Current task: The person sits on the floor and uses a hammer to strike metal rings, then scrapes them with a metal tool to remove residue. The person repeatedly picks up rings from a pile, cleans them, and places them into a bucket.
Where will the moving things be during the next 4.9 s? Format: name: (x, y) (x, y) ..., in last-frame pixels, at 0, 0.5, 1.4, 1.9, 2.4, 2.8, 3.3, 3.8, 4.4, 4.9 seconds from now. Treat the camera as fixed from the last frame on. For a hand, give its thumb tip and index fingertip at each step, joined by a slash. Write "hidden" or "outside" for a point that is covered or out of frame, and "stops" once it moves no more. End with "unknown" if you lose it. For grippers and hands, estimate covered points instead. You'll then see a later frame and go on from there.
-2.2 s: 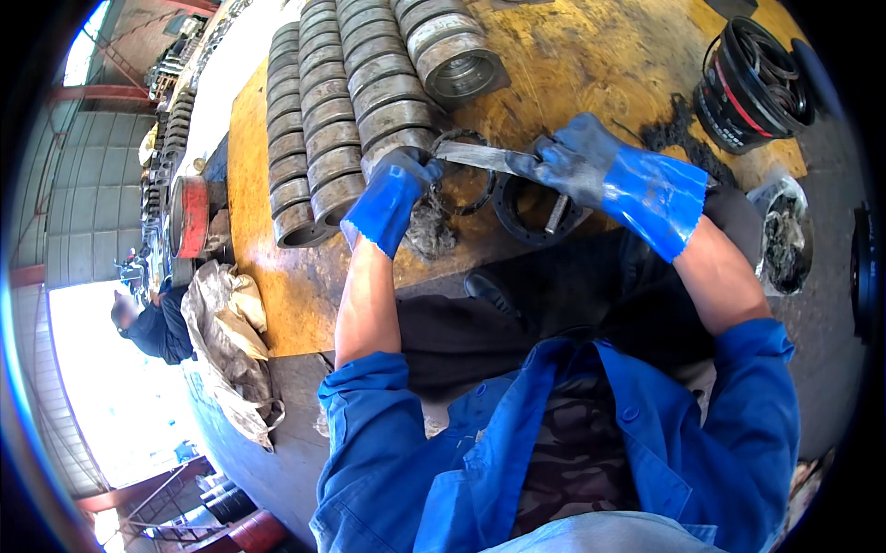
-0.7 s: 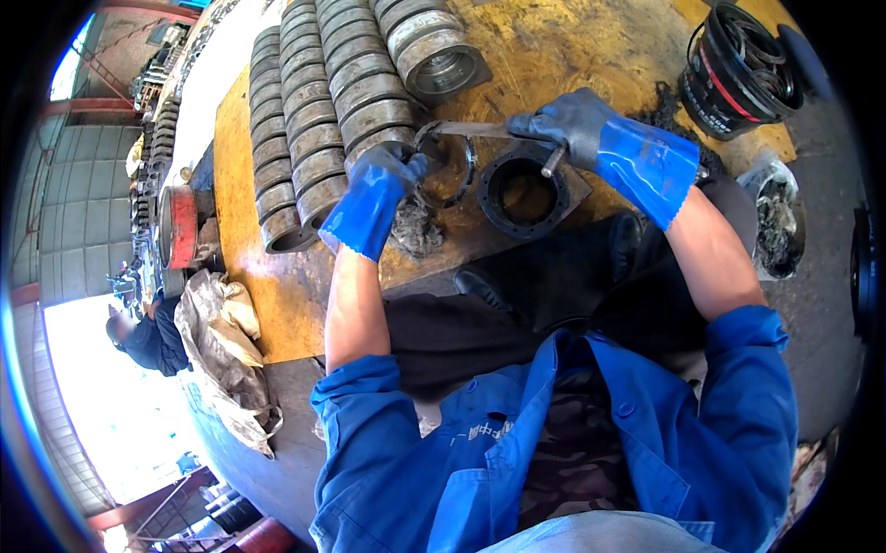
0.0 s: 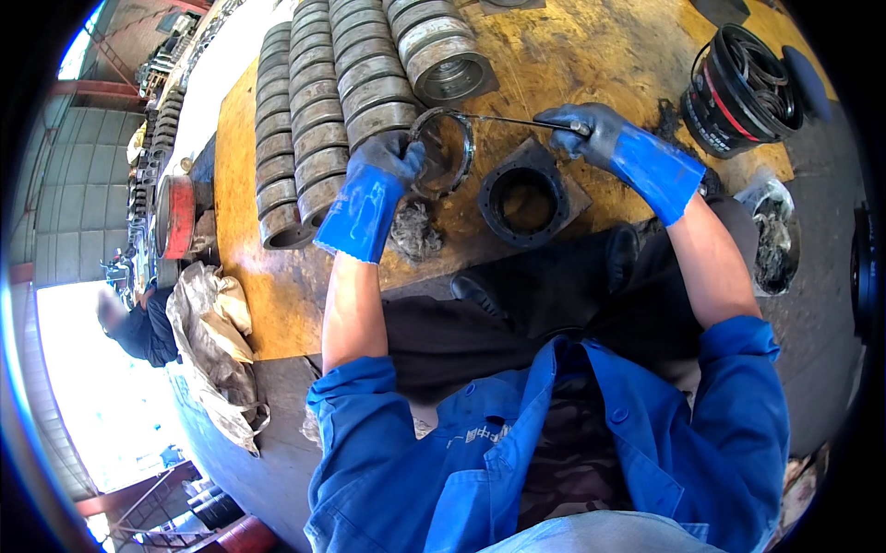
metal bearing ring: (439, 152) (428, 139) (411, 99) (421, 85) (344, 69) (351, 78) (339, 86) (380, 99) (376, 95) (368, 75)
flat metal scraper with cross rod: (515, 122) (518, 118) (513, 120) (478, 171) (522, 95) (640, 9) (799, 260) (742, 269) (757, 308) (644, 27)
left hand: (418, 145)/(409, 151) (401, 135)/(396, 142) (385, 119)/(387, 121) (383, 111)/(389, 105) (331, 110)/(339, 100) (340, 115)/(350, 109) (344, 127)/(350, 118) (383, 139)/(371, 134) (372, 139)/(376, 124) (369, 119)/(385, 108)
right hand: (570, 138)/(542, 123) (566, 143)/(559, 143) (543, 132)/(535, 145) (511, 169)/(499, 184) (572, 106)/(560, 109) (702, 58)/(700, 59) (802, 283)/(794, 276) (731, 303)/(734, 289) (745, 333)/(750, 316) (683, 83)/(648, 67)

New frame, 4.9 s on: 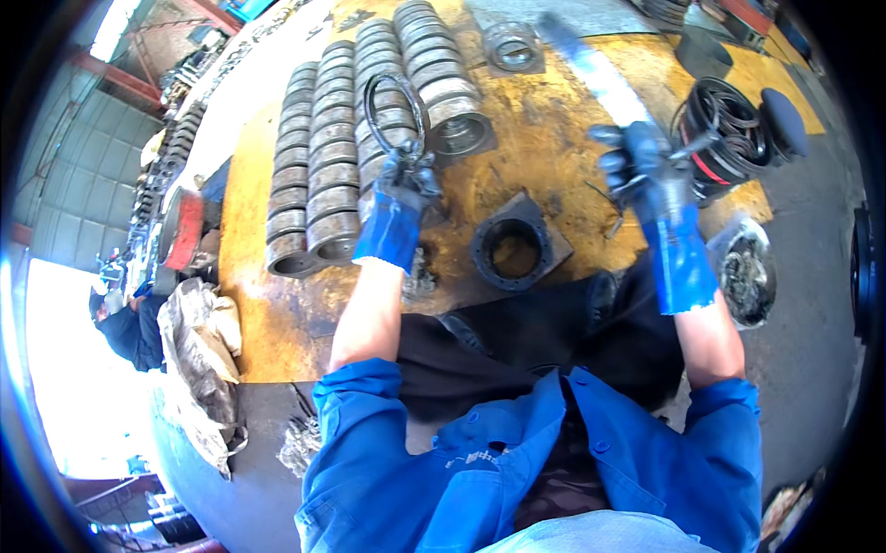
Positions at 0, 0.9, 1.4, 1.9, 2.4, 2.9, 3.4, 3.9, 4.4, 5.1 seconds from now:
metal bearing ring: (395, 118) (372, 122) (372, 124) (375, 131) (402, 150) (440, 194) (469, 227) (490, 245) (501, 242) (501, 227)
flat metal scraper with cross rod: (609, 86) (453, 156) (462, 157) (476, 161) (507, 171) (532, 198) (538, 213) (541, 224) (538, 222) (541, 193)
left hand: (391, 155)/(405, 147) (404, 147)/(428, 123) (392, 150)/(409, 137) (366, 157)/(389, 143) (372, 165)/(385, 158) (410, 184)/(413, 184) (439, 206)/(445, 197) (472, 229)/(471, 228) (478, 235)/(478, 232) (478, 207)/(466, 215)
right hand: (636, 127)/(613, 118) (483, 186)/(466, 182) (499, 184)/(469, 192) (520, 184)/(495, 191) (553, 185)/(523, 198) (575, 199)/(556, 218) (571, 208)/(563, 226) (571, 213)/(557, 229) (565, 213)/(553, 226) (576, 193)/(563, 201)

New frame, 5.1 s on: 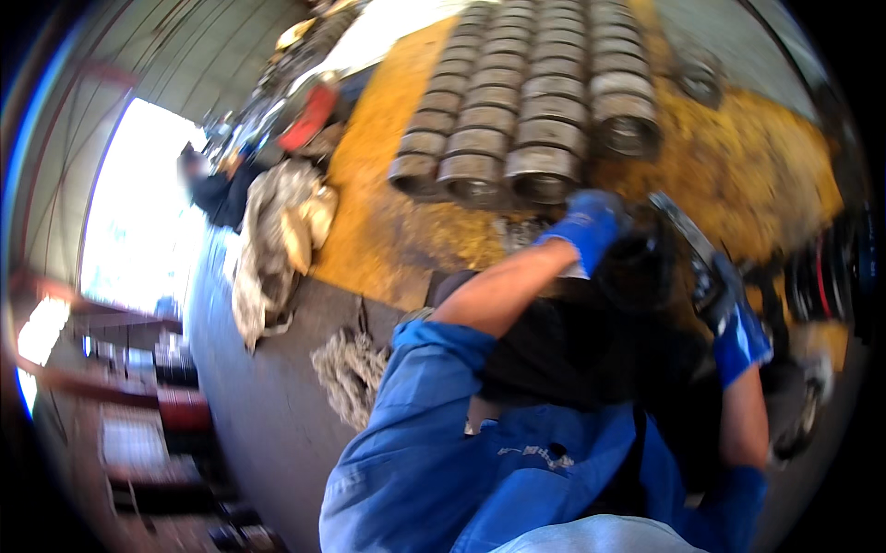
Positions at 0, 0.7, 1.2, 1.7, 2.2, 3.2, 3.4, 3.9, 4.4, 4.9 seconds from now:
metal bearing ring: (640, 249) (615, 200) (620, 217) (620, 223) (619, 201) (619, 152) (622, 146) (612, 119) (610, 116) (611, 125)
flat metal scraper with cross rod: (688, 235) (681, 215) (667, 238) (665, 234) (685, 232) (678, 223) (675, 222) (662, 215) (665, 210) (695, 194)
left hand: (627, 219)/(611, 221) (599, 196)/(588, 190) (613, 204)/(596, 194) (615, 211)/(602, 199) (607, 189)/(596, 183) (593, 155)/(588, 152) (593, 155)/(592, 153) (589, 145)/(588, 144) (583, 144)/(585, 144) (582, 143)/(584, 137)
right hand: (718, 253)/(703, 254) (713, 260)/(706, 250) (699, 289)/(690, 253) (695, 282)/(688, 250) (702, 269)/(696, 245) (690, 253)/(677, 243) (681, 258)/(682, 263) (671, 240)/(653, 240) (688, 231)/(663, 228) (714, 219)/(693, 218)

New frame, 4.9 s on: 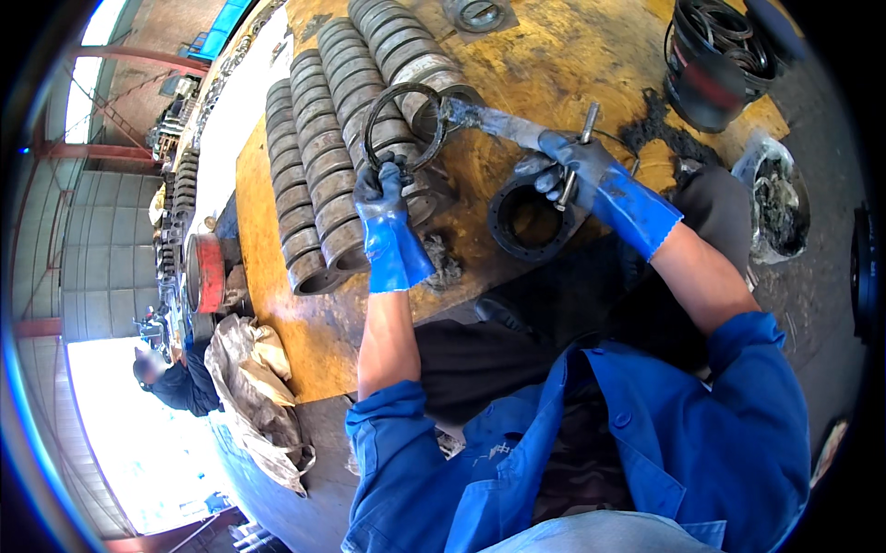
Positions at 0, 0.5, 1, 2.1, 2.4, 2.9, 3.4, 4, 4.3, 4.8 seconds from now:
metal bearing ring: (406, 129) (372, 128) (381, 122) (414, 138) (416, 141) (443, 157) (463, 178) (452, 167) (445, 164) (456, 179)
flat metal scraper with cross rod: (509, 127) (486, 153) (494, 135) (521, 130) (524, 132) (526, 139) (515, 159) (570, 47) (783, 107) (775, 229)
left hand: (392, 164)/(392, 157) (380, 163)/(387, 154) (383, 163)/(390, 155) (388, 177)/(398, 165) (383, 179)/(393, 169) (408, 182)/(415, 177) (427, 195)/(434, 191) (418, 181)/(420, 182) (406, 182)/(410, 179) (420, 191)/(424, 191)
right hand: (542, 133)/(525, 148) (529, 161)/(507, 170) (535, 145)/(514, 154) (557, 132)/(539, 142) (560, 135)/(542, 145) (563, 137)/(547, 152) (555, 152)/(538, 169) (644, 70)/(616, 76) (803, 137)/(786, 124) (772, 249)/(767, 246)

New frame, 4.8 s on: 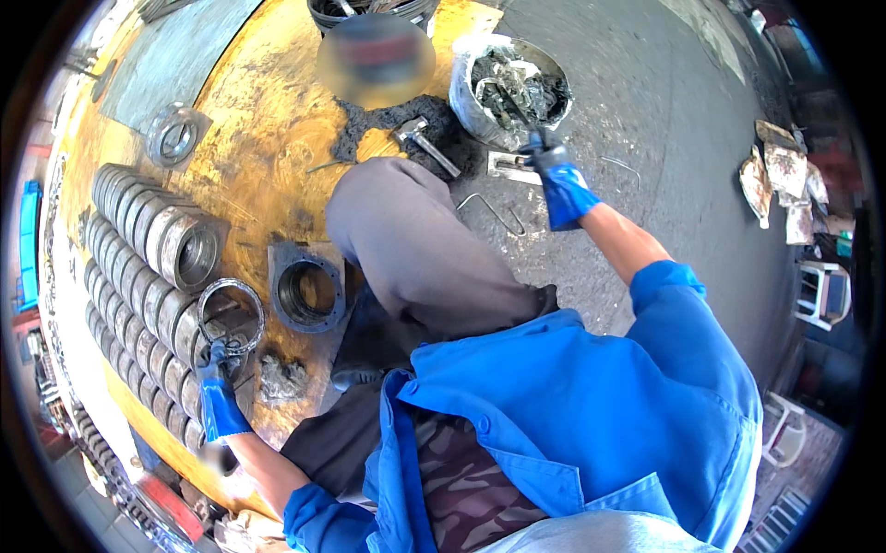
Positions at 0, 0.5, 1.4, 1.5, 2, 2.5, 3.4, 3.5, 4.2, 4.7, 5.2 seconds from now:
metal bearing ring: (231, 317) (235, 315) (212, 317) (204, 327) (165, 301) (185, 309) (179, 295) (173, 292) (164, 348) (177, 327) (164, 334)
flat metal scraper with cross rod: (515, 111) (491, 123) (568, 144) (559, 135) (210, 48) (182, 260) (179, 278) (175, 285) (179, 325) (212, 325) (198, 325)
left hand: (216, 350)/(219, 346) (223, 342)/(224, 338) (208, 355)/(208, 345) (207, 354)/(209, 341) (177, 344)/(177, 328) (191, 342)/(195, 336) (192, 329)/(190, 323) (199, 329)/(196, 326) (133, 324)/(127, 342) (155, 313)/(149, 326) (148, 336)/(151, 345)
right hand: (524, 130)/(519, 130) (506, 161)/(506, 155) (591, 170)/(584, 169) (599, 166)/(596, 172) (283, 47)/(265, 64) (203, 251)/(202, 263) (197, 264)/(200, 273) (192, 270)/(197, 279) (192, 310)/(190, 312) (222, 325)/(210, 322) (220, 306)/(221, 308)

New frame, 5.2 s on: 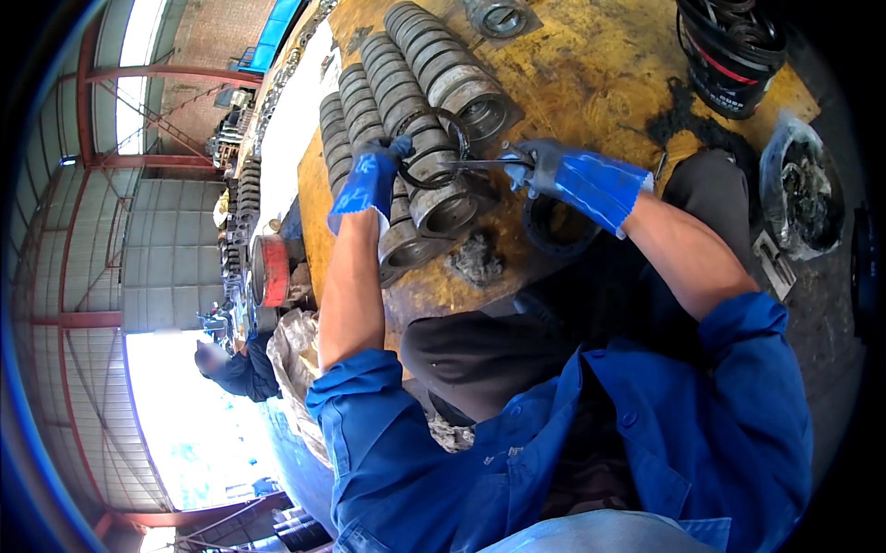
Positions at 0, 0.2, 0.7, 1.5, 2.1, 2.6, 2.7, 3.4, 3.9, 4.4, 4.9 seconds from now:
metal bearing ring: (429, 148) (437, 164) (467, 188) (435, 171) (420, 154) (406, 141) (402, 144) (400, 155) (369, 146) (373, 143) (387, 138)
flat metal scraper with cross rod: (482, 163) (499, 137) (502, 161) (504, 159) (489, 172) (481, 164) (480, 163) (475, 129) (461, 155) (466, 151) (479, 131)
left hand: (413, 139)/(407, 147) (416, 159)/(417, 168) (447, 185)/(448, 194) (412, 180)/(421, 178) (410, 174)/(414, 171) (396, 172)/(402, 159) (395, 174)/(400, 162) (391, 180)/(400, 171) (393, 173)/(387, 157) (380, 173)/(387, 154) (392, 169)/(400, 155)
right hand: (515, 165)/(512, 168) (522, 156)/(511, 146) (542, 172)/(516, 156) (530, 165)/(527, 174) (516, 177)/(512, 187) (514, 164)/(506, 177) (517, 156)/(507, 169) (514, 129)/(508, 137) (507, 149)/(501, 157) (510, 148)/(505, 157) (522, 132)/(512, 138)

